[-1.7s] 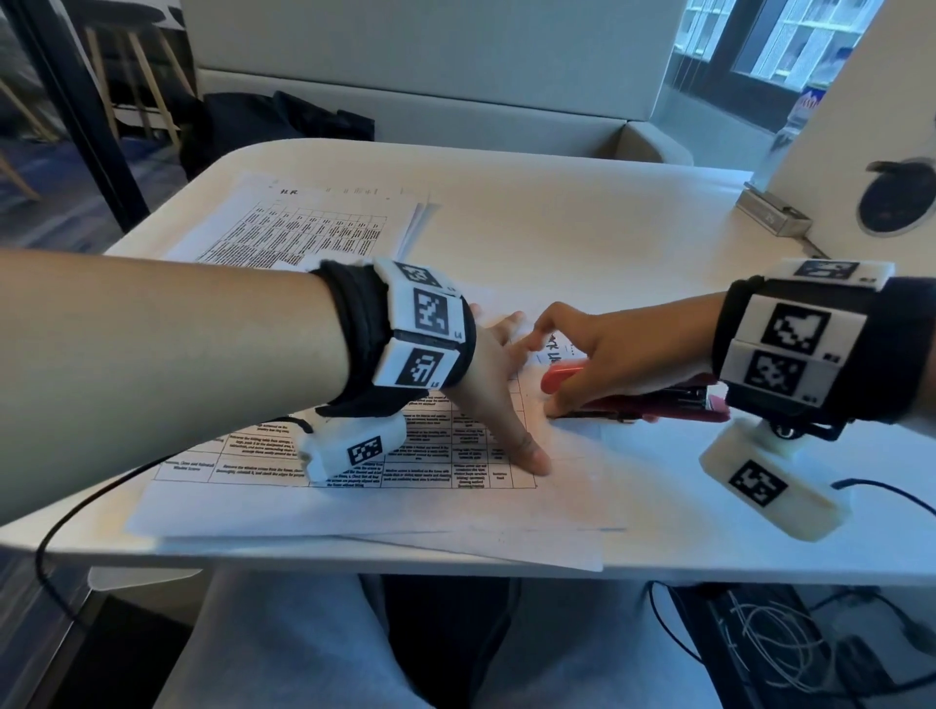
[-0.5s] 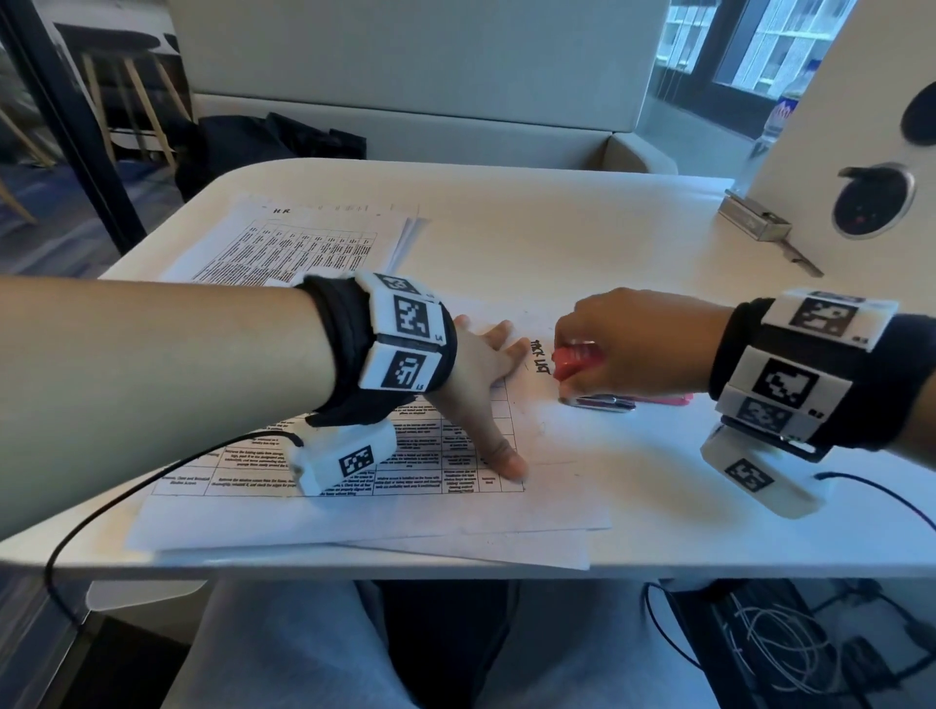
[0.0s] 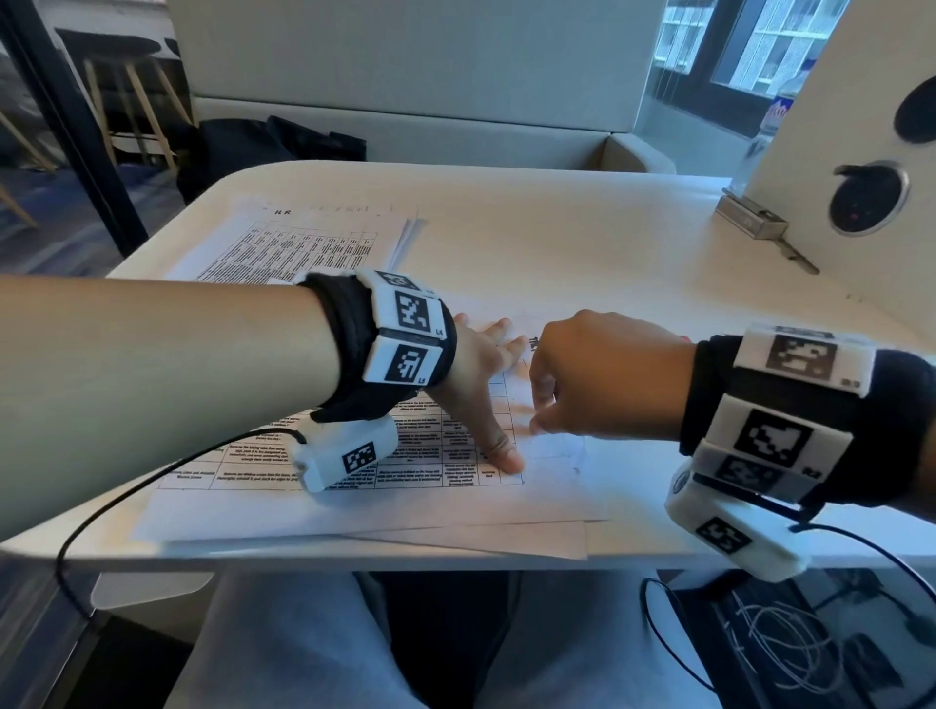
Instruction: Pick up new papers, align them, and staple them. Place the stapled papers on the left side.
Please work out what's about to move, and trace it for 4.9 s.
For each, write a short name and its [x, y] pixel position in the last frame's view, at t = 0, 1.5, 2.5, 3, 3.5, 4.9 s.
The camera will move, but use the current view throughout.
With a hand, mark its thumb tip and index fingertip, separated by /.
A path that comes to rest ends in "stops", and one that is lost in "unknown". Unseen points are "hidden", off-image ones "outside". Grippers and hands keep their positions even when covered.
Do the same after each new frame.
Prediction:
left hand: [528, 470]/[522, 334] [532, 476]/[527, 341] [529, 353]/[528, 341] [478, 321]/[466, 336] unknown
right hand: [521, 418]/[543, 407] [541, 410]/[535, 419] [527, 335]/[524, 347] [470, 354]/[484, 349] unknown

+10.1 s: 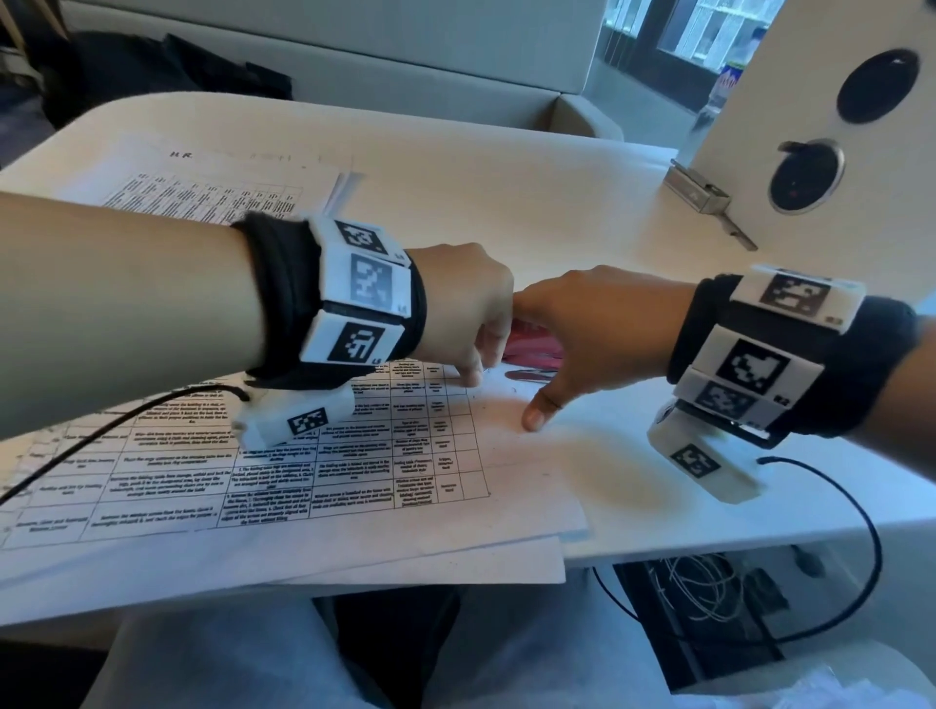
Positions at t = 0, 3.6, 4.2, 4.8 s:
red stapler: [538, 351] [538, 351] [632, 355] [708, 322]
printed sheets headed "Task List": [292, 446] [292, 446] [305, 420] [485, 240]
left hand: [487, 378]/[497, 364] [192, 275]/[169, 260] [398, 357]/[392, 283] [410, 130]/[381, 102]
right hand: [513, 434]/[483, 336] [506, 404]/[500, 340] [585, 377]/[608, 335] [637, 205]/[663, 171]

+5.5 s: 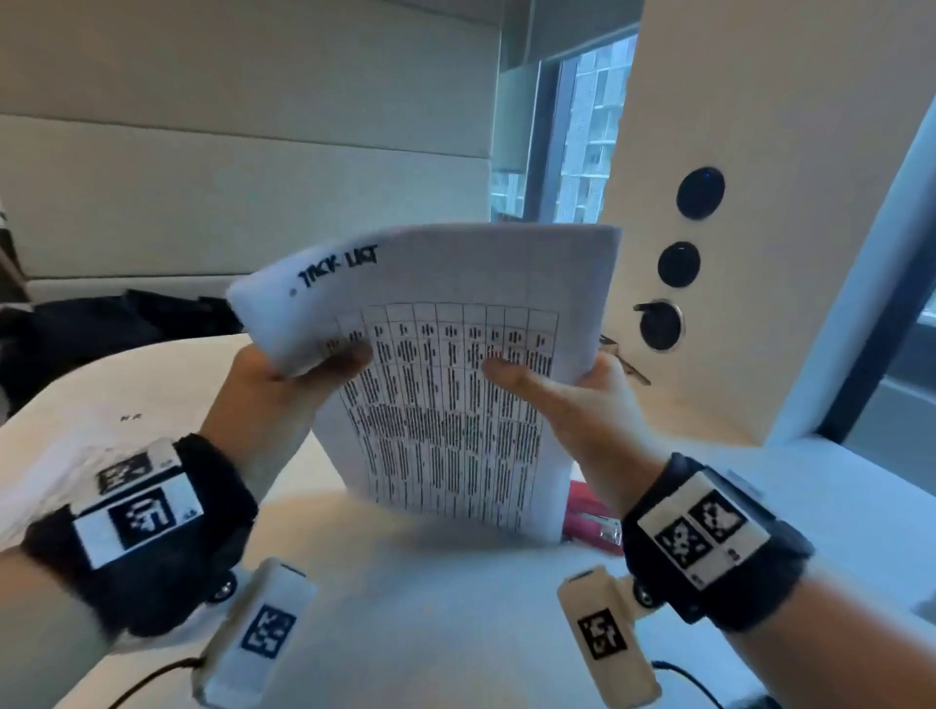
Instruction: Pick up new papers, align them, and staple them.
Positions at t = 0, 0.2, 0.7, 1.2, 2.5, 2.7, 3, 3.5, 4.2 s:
red stapler: [591, 520] [591, 520] [591, 520] [583, 517] [489, 205] [475, 200] [496, 202] [489, 311] [403, 489]
printed sheets headed "Task List": [446, 387] [433, 388] [421, 412] [416, 423] [513, 486] [517, 483] [500, 494] [249, 410] [116, 502]
left hand: [367, 355]/[368, 316] [354, 321]/[351, 307] [362, 376]/[359, 376] [348, 374]/[357, 402] [454, 380]/[443, 415] [454, 385]/[433, 430] [448, 390]/[449, 445] [190, 351]/[163, 353] [37, 442]/[28, 459]
right hand: [489, 370]/[498, 339] [499, 339]/[507, 322] [475, 394]/[488, 370] [558, 525]/[574, 507] [491, 135]/[493, 177] [465, 129]/[460, 224] [523, 108]/[473, 174] [479, 263]/[489, 271] [388, 490]/[408, 462]

